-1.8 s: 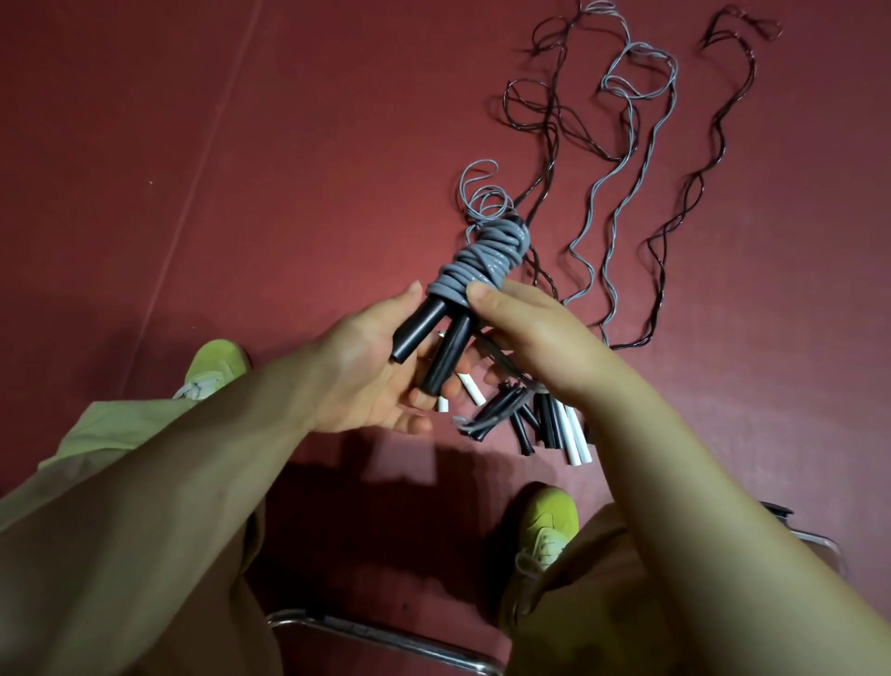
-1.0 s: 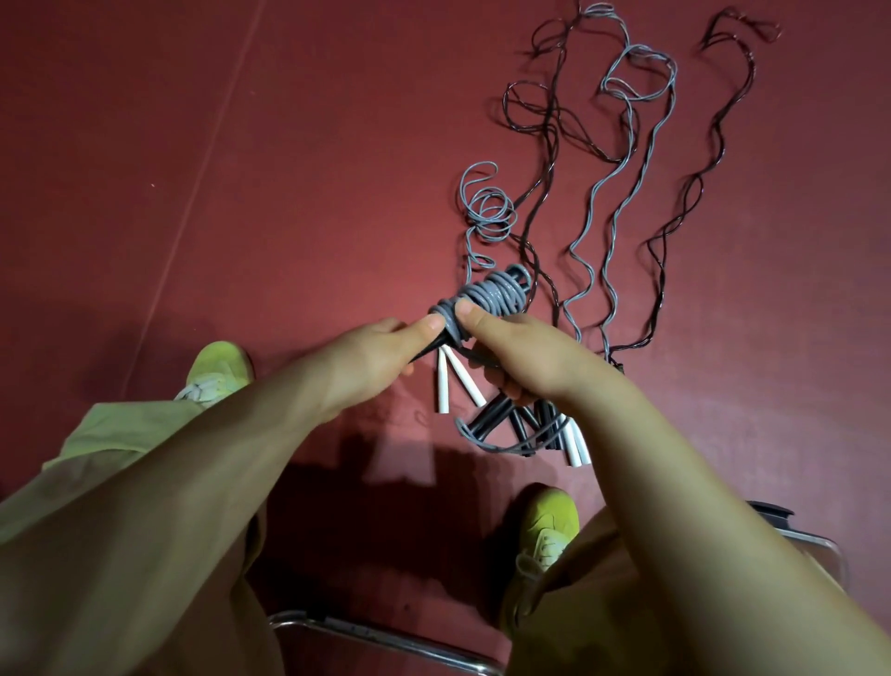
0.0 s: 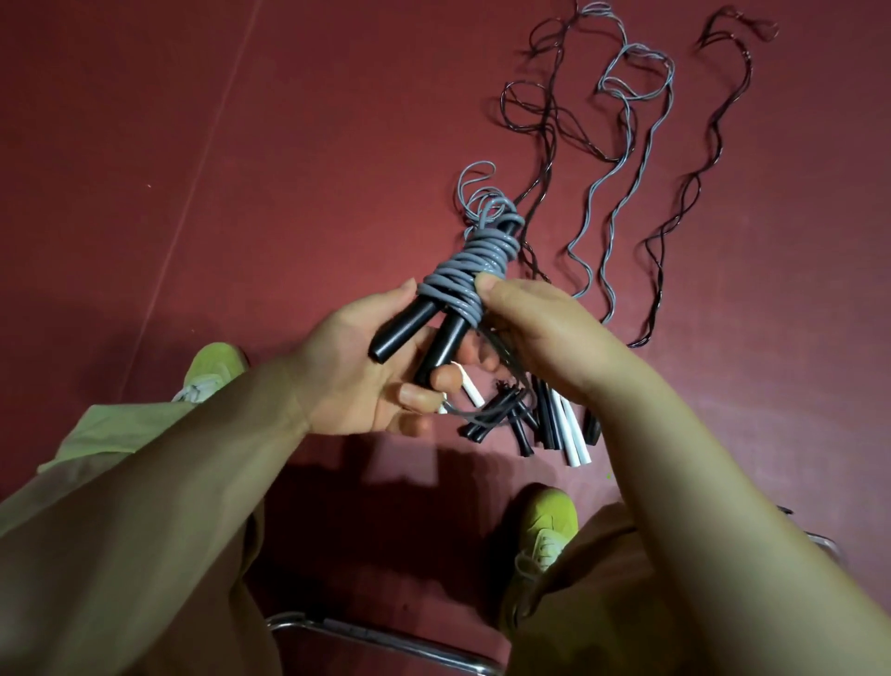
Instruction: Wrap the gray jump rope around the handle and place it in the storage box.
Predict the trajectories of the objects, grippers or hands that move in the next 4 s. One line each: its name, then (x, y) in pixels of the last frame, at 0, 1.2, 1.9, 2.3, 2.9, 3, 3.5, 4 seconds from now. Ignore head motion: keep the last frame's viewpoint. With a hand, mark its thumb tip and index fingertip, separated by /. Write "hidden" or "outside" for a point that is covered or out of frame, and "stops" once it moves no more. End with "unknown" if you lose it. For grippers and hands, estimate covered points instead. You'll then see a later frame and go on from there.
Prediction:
gray jump rope with black handles: (459, 284) (462, 311) (466, 295) (458, 306) (461, 305) (458, 306) (452, 314) (462, 311)
left hand: (426, 277)/(479, 357) (463, 359)/(424, 339) (426, 274)/(492, 375) (432, 288)/(460, 378) (450, 315)/(414, 353) (452, 324)/(416, 342) (451, 348)/(414, 322) (424, 269)/(474, 392)
right hand: (467, 276)/(460, 327) (461, 277)/(502, 328) (487, 273)/(485, 303) (465, 267)/(468, 340) (462, 279)/(432, 345) (457, 276)/(433, 335) (452, 280)/(466, 336) (466, 297)/(484, 339)

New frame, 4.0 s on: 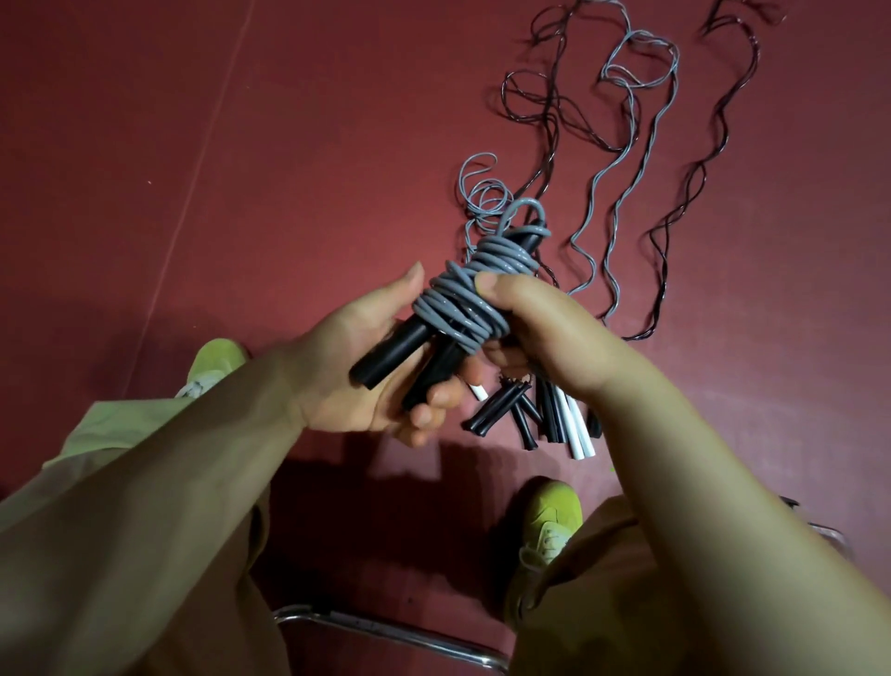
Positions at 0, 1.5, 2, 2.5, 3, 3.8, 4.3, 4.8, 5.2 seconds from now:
gray jump rope with black handles: (464, 302) (413, 283) (425, 290) (427, 310) (433, 315) (431, 341) (431, 338) (426, 321) (438, 332)
left hand: (424, 261)/(477, 385) (436, 315)/(425, 271) (450, 312)/(442, 270) (446, 336)/(451, 310) (471, 343)/(440, 298) (459, 371)/(470, 288) (453, 367)/(463, 282) (465, 336)/(458, 273) (459, 356)/(458, 297)
right hand: (467, 289)/(487, 331) (484, 293)/(491, 308) (490, 281)/(470, 276) (467, 281)/(476, 278) (479, 279)/(485, 293) (462, 304)/(474, 321) (456, 297)/(451, 309) (453, 290)/(442, 277) (461, 296)/(464, 300)

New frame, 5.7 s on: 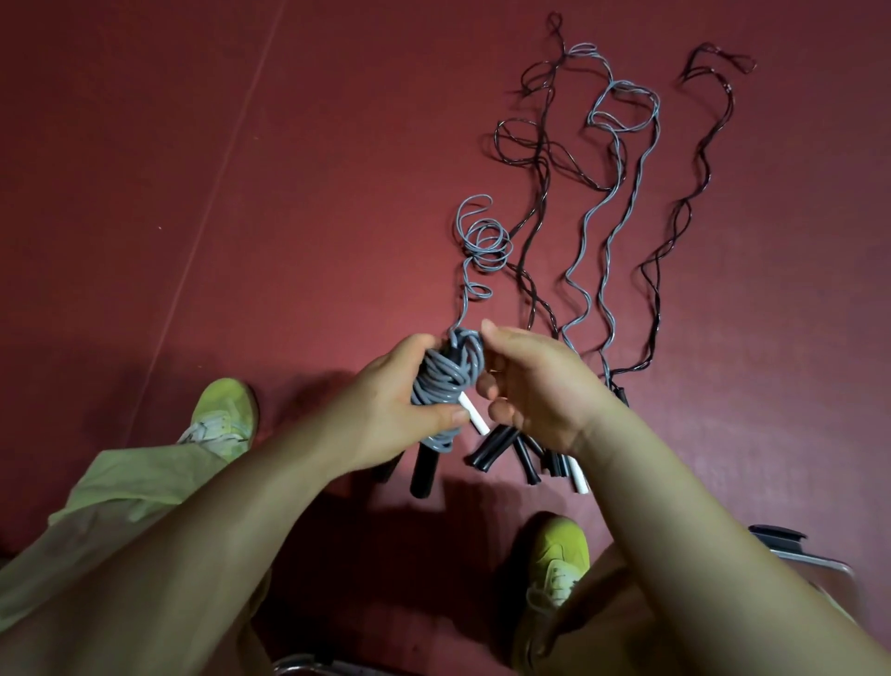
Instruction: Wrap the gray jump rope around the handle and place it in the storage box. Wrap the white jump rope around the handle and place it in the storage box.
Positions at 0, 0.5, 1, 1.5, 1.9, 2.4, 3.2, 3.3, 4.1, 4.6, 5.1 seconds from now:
gray jump rope with black handles: (440, 387) (445, 400) (525, 366) outside (819, 624) (800, 590) hidden hidden hidden hidden hidden
gray-corded jump rope with white handles: (466, 403) (466, 403) (466, 403) (466, 403) (466, 403) (466, 403) (466, 403) (466, 403) (404, 326) hidden hidden
left hand: (478, 415)/(462, 360) (470, 425)/(473, 386) (537, 351)/(554, 328) outside outside/(847, 561) (889, 592)/(842, 539) (444, 348)/(441, 341) (437, 357)/(431, 358) (451, 388)/(445, 403) (446, 463)/(468, 441) (470, 515)/(464, 513)
right hand: (470, 324)/(462, 346) (473, 332)/(491, 357) (618, 297)/(575, 341) outside (838, 632)/(793, 622) (832, 592)/(795, 580) (488, 336)/(485, 344) (460, 348)/(459, 356) (435, 360)/(437, 365) (505, 287)/(496, 341) (478, 318)/(492, 409)

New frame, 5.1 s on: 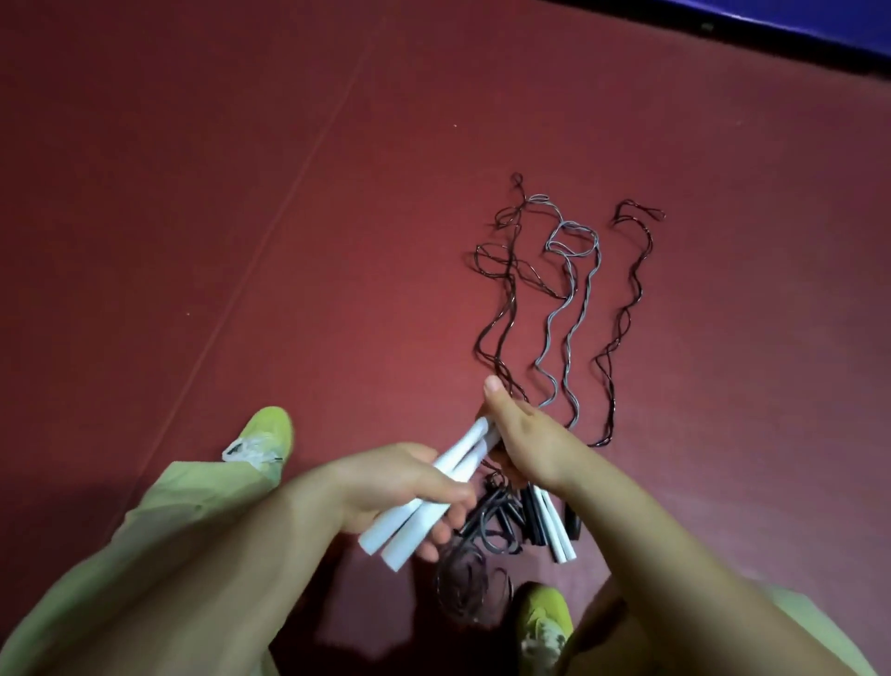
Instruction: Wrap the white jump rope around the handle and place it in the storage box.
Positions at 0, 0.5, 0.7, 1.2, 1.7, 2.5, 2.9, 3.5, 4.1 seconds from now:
gray-corded jump rope with white handles: (457, 463) (461, 392) (452, 376) (477, 447) (472, 412) (461, 408) (469, 410) (461, 424) (515, 464)
left hand: (480, 502)/(474, 507) (479, 414)/(480, 412) (477, 381)/(502, 376) (490, 490)/(489, 481) (492, 428)/(524, 436) (490, 389)/(481, 420) (497, 407)/(484, 426) (482, 418)/(463, 445) (541, 463)/(519, 483)
right hand: (481, 373)/(489, 439) (495, 350)/(478, 409) (490, 361)/(475, 420) (514, 413)/(518, 421) (514, 377)/(479, 382) (495, 388)/(505, 428) (494, 394)/(525, 437) (504, 435)/(516, 447) (513, 412)/(533, 429)

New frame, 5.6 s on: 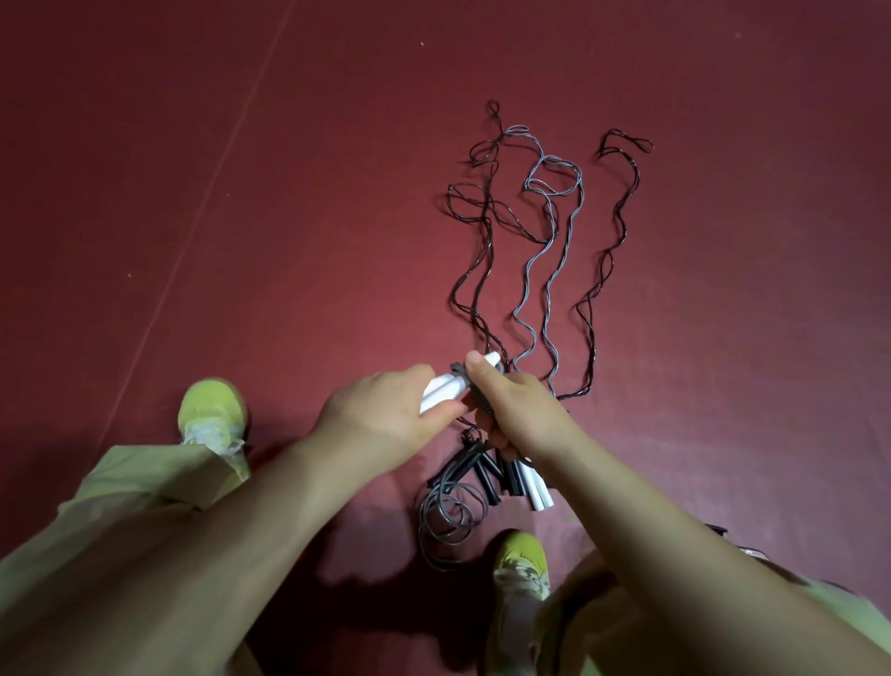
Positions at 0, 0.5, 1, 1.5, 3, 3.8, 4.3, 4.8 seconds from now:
gray-corded jump rope with white handles: (454, 383) (462, 369) (463, 372) (467, 391) (462, 460) (462, 370) (457, 375) (484, 370)
left hand: (458, 391)/(422, 390) (446, 344)/(481, 413) (448, 365)/(433, 408) (467, 420)/(432, 415) (461, 448)/(430, 489) (451, 357)/(449, 413) (449, 382)/(420, 379) (469, 364)/(481, 411)
right hand: (465, 350)/(473, 411) (485, 326)/(475, 378) (479, 351)/(471, 408) (478, 351)/(497, 392) (477, 416)/(485, 424) (476, 353)/(475, 403) (468, 345)/(461, 407) (499, 353)/(497, 383)

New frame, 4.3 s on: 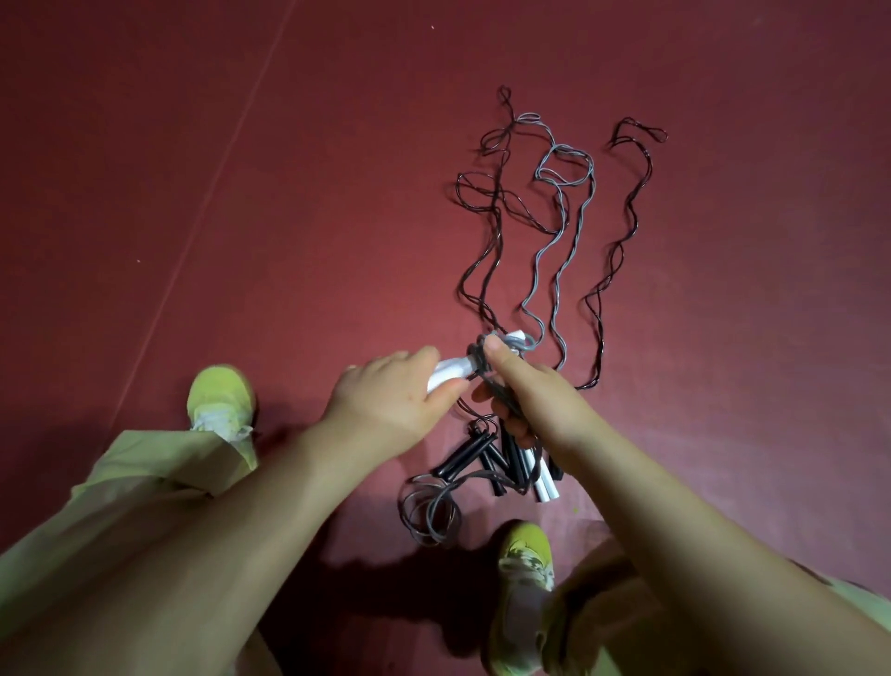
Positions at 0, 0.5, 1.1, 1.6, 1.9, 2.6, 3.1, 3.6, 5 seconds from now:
gray-corded jump rope with white handles: (471, 365) (499, 360) (480, 366) (473, 355) (475, 365) (482, 382) (477, 369) (485, 379) (478, 363)
left hand: (462, 372)/(432, 368) (485, 353)/(495, 401) (461, 354)/(457, 418) (455, 360)/(428, 375) (468, 382)/(438, 373) (484, 367)/(470, 438) (467, 373)/(427, 395) (490, 364)/(492, 406) (472, 373)/(434, 384)
right hand: (483, 335)/(474, 397) (514, 343)/(511, 374) (490, 354)/(491, 388) (485, 347)/(483, 395) (487, 341)/(488, 386) (484, 352)/(481, 380) (485, 345)/(473, 381) (486, 361)/(503, 369) (473, 348)/(467, 367)

